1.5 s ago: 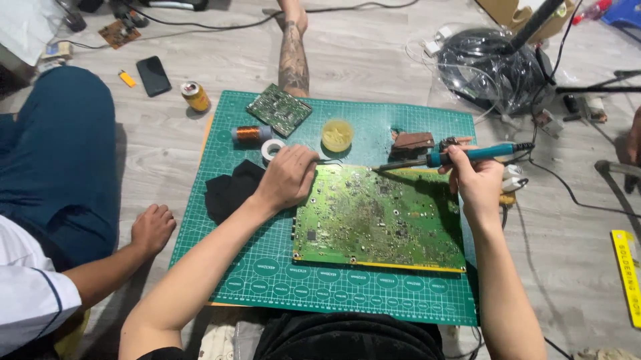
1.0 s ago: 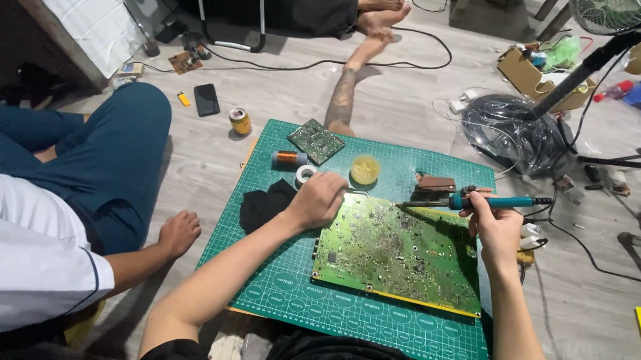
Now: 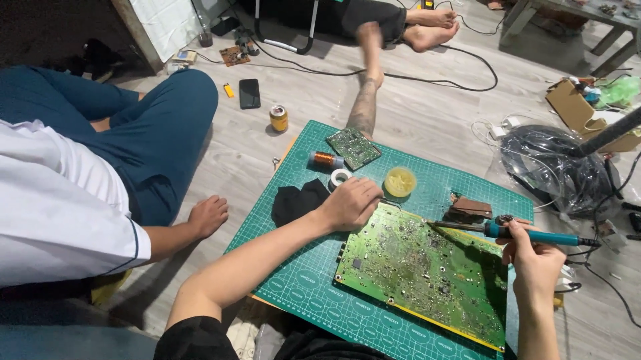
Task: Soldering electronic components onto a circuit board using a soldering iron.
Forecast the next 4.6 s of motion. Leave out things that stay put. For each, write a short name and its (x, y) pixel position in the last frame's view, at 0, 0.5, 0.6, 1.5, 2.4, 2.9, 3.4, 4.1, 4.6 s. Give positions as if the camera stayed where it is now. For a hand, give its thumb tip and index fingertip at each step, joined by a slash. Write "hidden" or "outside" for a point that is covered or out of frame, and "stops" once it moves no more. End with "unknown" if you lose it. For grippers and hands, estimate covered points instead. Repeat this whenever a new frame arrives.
teal soldering iron: (508, 232) (510, 244) (511, 245) (508, 243) (506, 244) (506, 245) (507, 244) (510, 244) (513, 244)
right hand: (517, 225)/(512, 222) (509, 232)/(512, 240) (508, 230)/(513, 239) (514, 231)/(509, 237) (510, 234)/(505, 237) (506, 235)/(503, 239) (504, 232)/(503, 235) (510, 233)/(509, 237) (515, 231)/(513, 236)

